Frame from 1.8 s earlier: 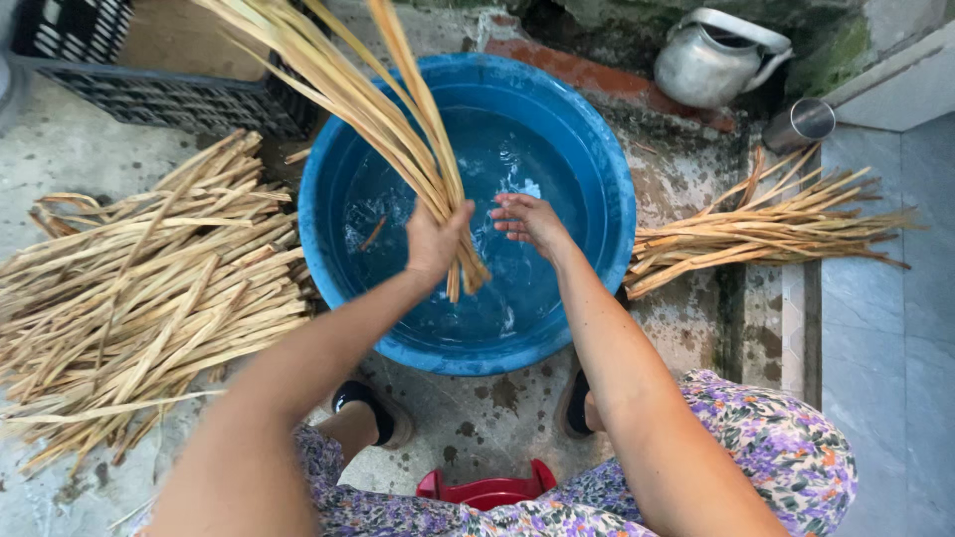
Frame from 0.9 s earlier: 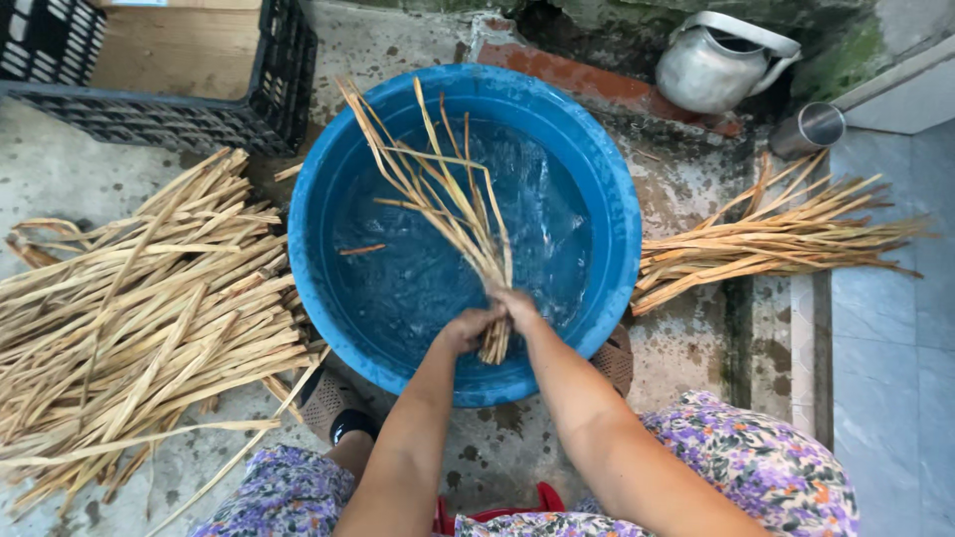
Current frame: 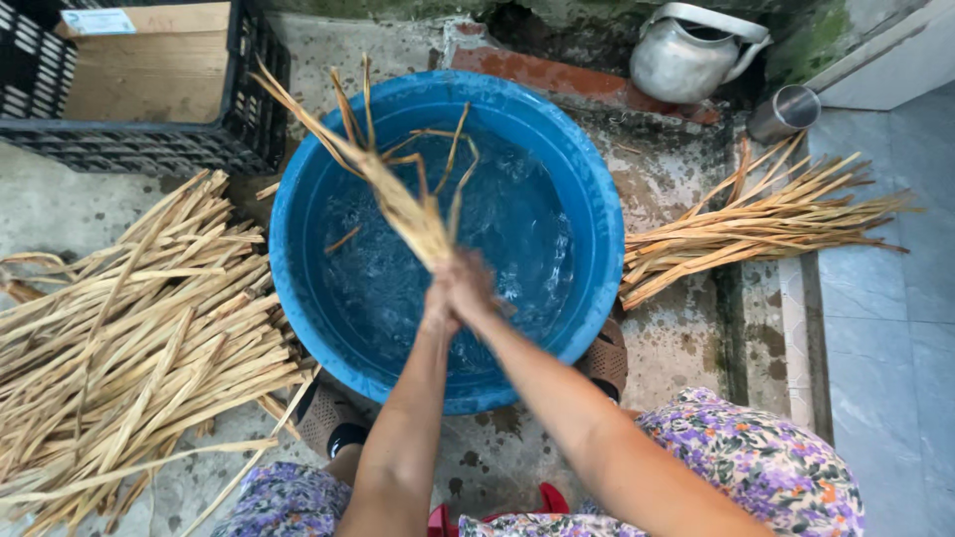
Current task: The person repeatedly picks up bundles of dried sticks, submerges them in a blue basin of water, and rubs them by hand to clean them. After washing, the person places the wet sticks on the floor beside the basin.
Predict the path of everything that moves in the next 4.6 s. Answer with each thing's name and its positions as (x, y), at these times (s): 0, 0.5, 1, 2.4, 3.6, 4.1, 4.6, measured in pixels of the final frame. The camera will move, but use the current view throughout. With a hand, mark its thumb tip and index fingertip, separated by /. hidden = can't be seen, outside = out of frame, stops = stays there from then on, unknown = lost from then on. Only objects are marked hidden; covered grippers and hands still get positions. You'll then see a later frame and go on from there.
bundle of dried tan sticks: (410, 212) (443, 222) (451, 212) (463, 256) (470, 259) (494, 266) (429, 279)
left hand: (440, 266)/(467, 258) (491, 288)/(484, 286) (427, 249)/(456, 253) (511, 323)/(505, 312) (485, 265)/(487, 260) (510, 306)/(506, 306) (414, 234)/(439, 226)
right hand: (442, 270)/(443, 261) (474, 253)/(468, 254) (452, 260)/(456, 259) (457, 276)/(464, 274) (483, 253)/(489, 247) (481, 265)/(482, 267) (403, 257)/(407, 234)

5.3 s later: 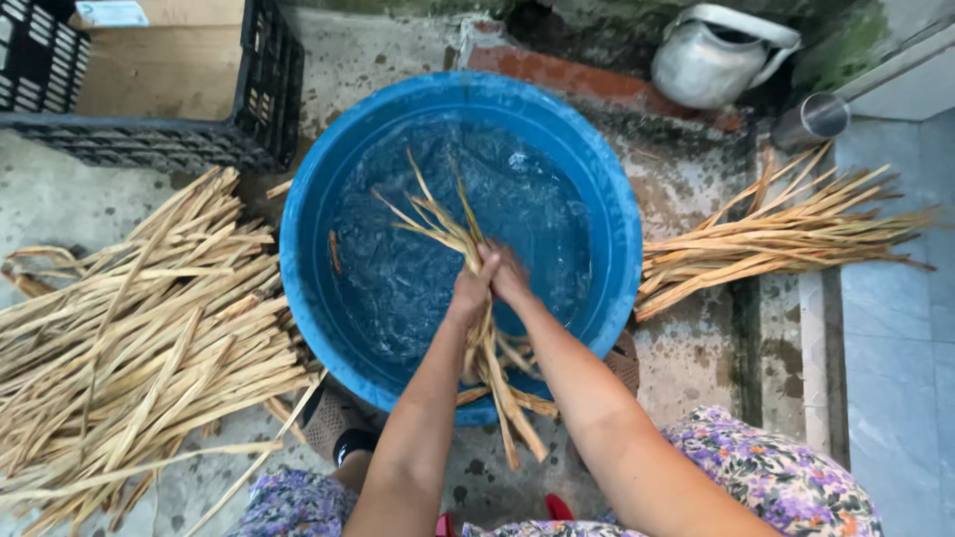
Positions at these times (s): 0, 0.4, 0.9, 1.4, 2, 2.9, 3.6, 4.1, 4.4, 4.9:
bundle of dried tan sticks: (483, 291) (494, 300) (442, 293) (478, 293) (468, 205) (473, 199) (483, 183) (455, 219) (511, 212) (912, 162)
left hand: (498, 254)/(492, 250) (514, 297)/(505, 299) (416, 208)/(448, 196) (494, 213)/(496, 223) (405, 170)/(390, 166) (495, 300)/(491, 308) (484, 281)/(488, 281) (465, 250)/(461, 249) (388, 136)/(401, 138) (300, 138)/(292, 130)
right hand: (482, 244)/(488, 237) (475, 258)/(474, 253) (411, 240)/(420, 207) (470, 213)/(471, 209) (481, 244)/(504, 218) (481, 311)/(475, 309) (494, 292)/(498, 286) (493, 320)/(498, 324) (627, 268)/(614, 241) (951, 209)/(933, 195)

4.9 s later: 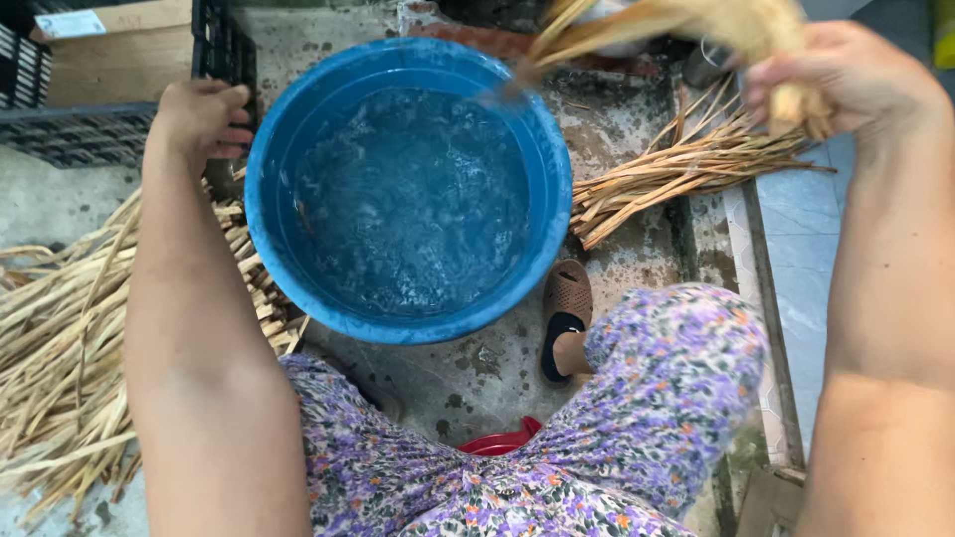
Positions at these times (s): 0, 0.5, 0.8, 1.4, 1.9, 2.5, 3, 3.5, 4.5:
bundle of dried tan sticks: (709, 21) (892, 72) (739, 147) (715, 159) hidden hidden hidden hidden hidden
bundle of dried tan sticks: hidden hidden hidden hidden hidden (156, 385) (138, 391) (123, 426) (16, 426)
left hand: (247, 92)/(239, 91) (264, 84)/(253, 73) (262, 96)/(249, 85) (75, 338)/(73, 370) (162, 361)/(198, 358) (193, 332)/(212, 329) (186, 335)/(204, 321) (158, 392)/(171, 372) outside
right hand: (763, 72)/(753, 68) (929, 39)/(941, 39) (672, 152)/(669, 155) (624, 140)/(624, 142) (428, 140)/(414, 114) (420, 205)/(415, 202) (420, 205)/(415, 201) (429, 203)/(423, 200) (434, 199)/(429, 194)

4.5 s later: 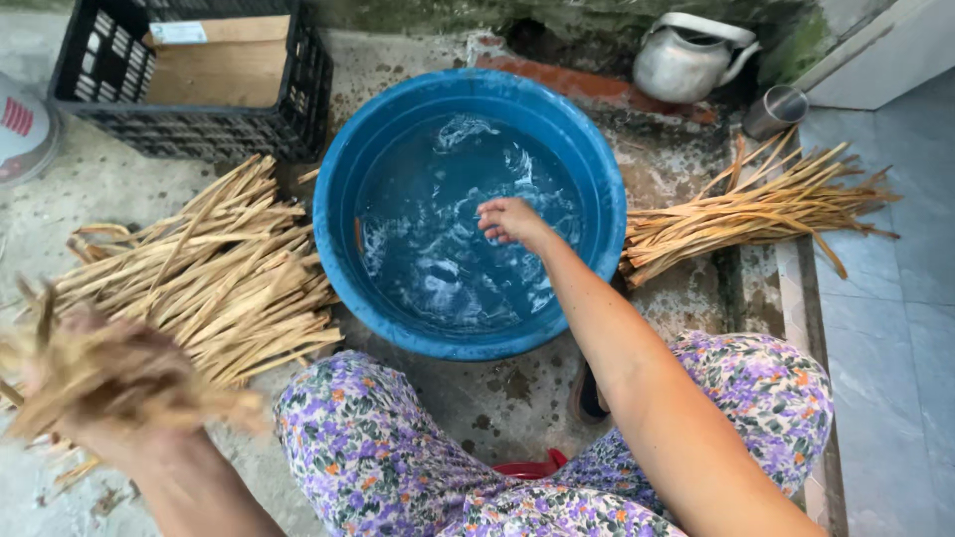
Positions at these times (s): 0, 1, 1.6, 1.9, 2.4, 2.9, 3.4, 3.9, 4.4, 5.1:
bundle of dried tan sticks: (112, 376) (462, 193) (461, 200) (449, 180) (437, 182) (437, 193) (462, 214) (493, 215) (480, 204) (482, 229)
left hand: (50, 371)/(74, 347) (498, 289)/(479, 271) (473, 259)/(484, 278) (463, 247)/(485, 252) (442, 227)/(463, 228) (463, 235)/(486, 243) (498, 265)/(497, 269) (466, 247)/(482, 269) (445, 206)/(487, 203) (502, 245)/(494, 239)
right hand: (485, 218)/(480, 214) (486, 250)/(480, 260) (480, 255)/(477, 266) (444, 247)/(456, 250) (442, 236)/(455, 228) (447, 247)/(452, 240) (499, 232)/(492, 233) (493, 243)/(501, 248) (481, 192)/(481, 201) (508, 212)/(493, 227)

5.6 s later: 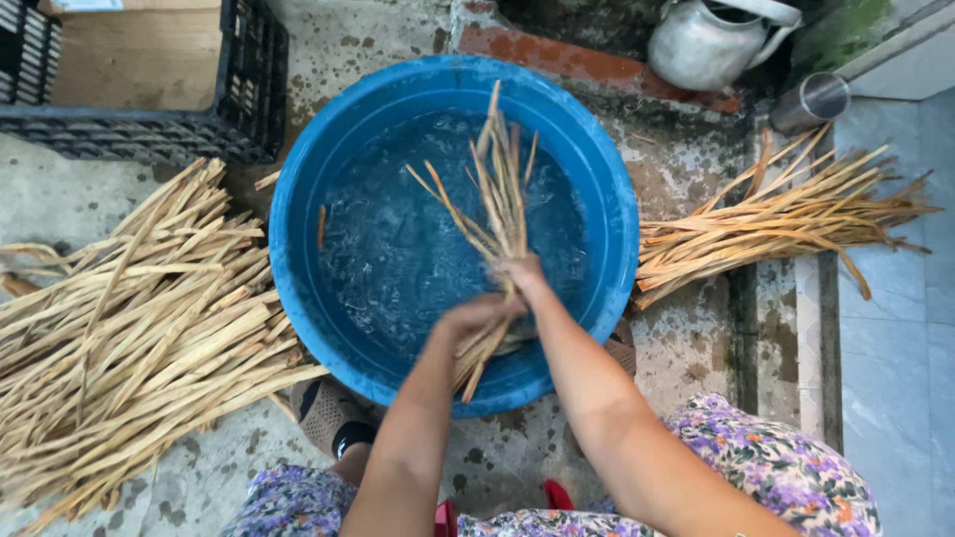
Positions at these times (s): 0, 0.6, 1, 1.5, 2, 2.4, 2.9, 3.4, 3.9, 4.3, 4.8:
bundle of dried tan sticks: (509, 254) (479, 270) (474, 264) (501, 289) (436, 283) (456, 285) (480, 280) (492, 320) (467, 306) (469, 312) (442, 242)
left hand: (518, 309)/(519, 308) (433, 238)/(475, 234) (453, 234)/(473, 232) (511, 311)/(492, 284) (397, 212)/(430, 197) (421, 205)/(460, 207) (493, 231)/(490, 244) (514, 288)/(514, 302) (430, 212)/(467, 200) (420, 215)/(458, 202) (405, 138)/(410, 170)
right hand: (494, 265)/(492, 258) (456, 233)/(475, 228) (454, 240)/(468, 223) (480, 263)/(487, 250) (409, 263)/(421, 242) (443, 227)/(440, 207) (489, 203)/(476, 232) (497, 268)/(496, 270) (446, 207)/(456, 200) (435, 220)/(446, 193) (434, 292)/(423, 277)

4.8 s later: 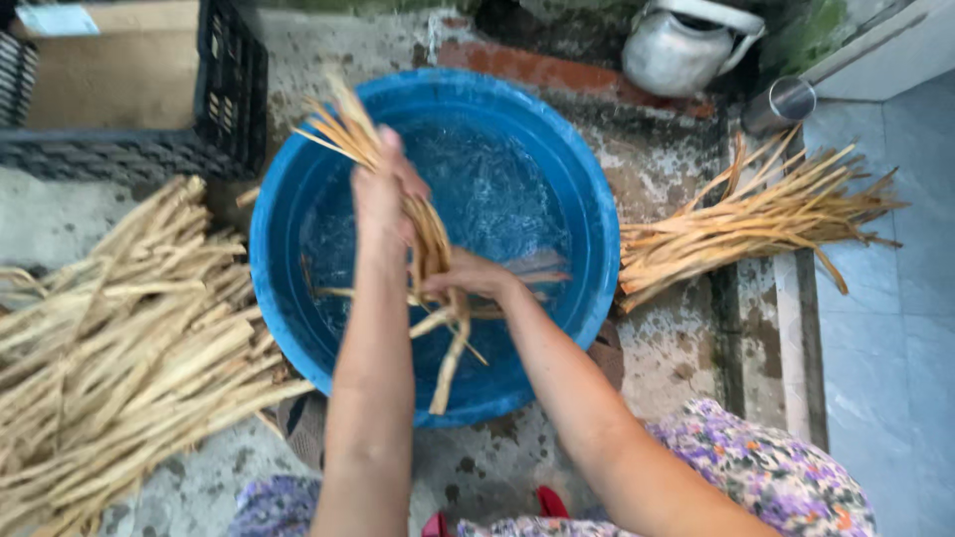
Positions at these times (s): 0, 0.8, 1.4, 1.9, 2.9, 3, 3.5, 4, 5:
bundle of dried tan sticks: (427, 239) (471, 253) (432, 239) (436, 214) (411, 199) (421, 189) (430, 223) (411, 189) (440, 209)
left hand: (385, 135)/(392, 168) (435, 248)/(477, 258) (385, 214)/(439, 203) (457, 217)/(450, 198) (432, 250)/(451, 253) (449, 251)/(452, 245) (476, 307)/(463, 317) (424, 238)/(456, 232) (480, 298)/(479, 296)
right hand: (420, 289)/(409, 275) (451, 254)/(456, 251) (406, 235)/(418, 213) (454, 199)/(439, 191) (445, 260)/(449, 251) (464, 245)/(462, 246) (466, 295)/(466, 303) (439, 259)/(446, 233) (472, 284)/(473, 278)

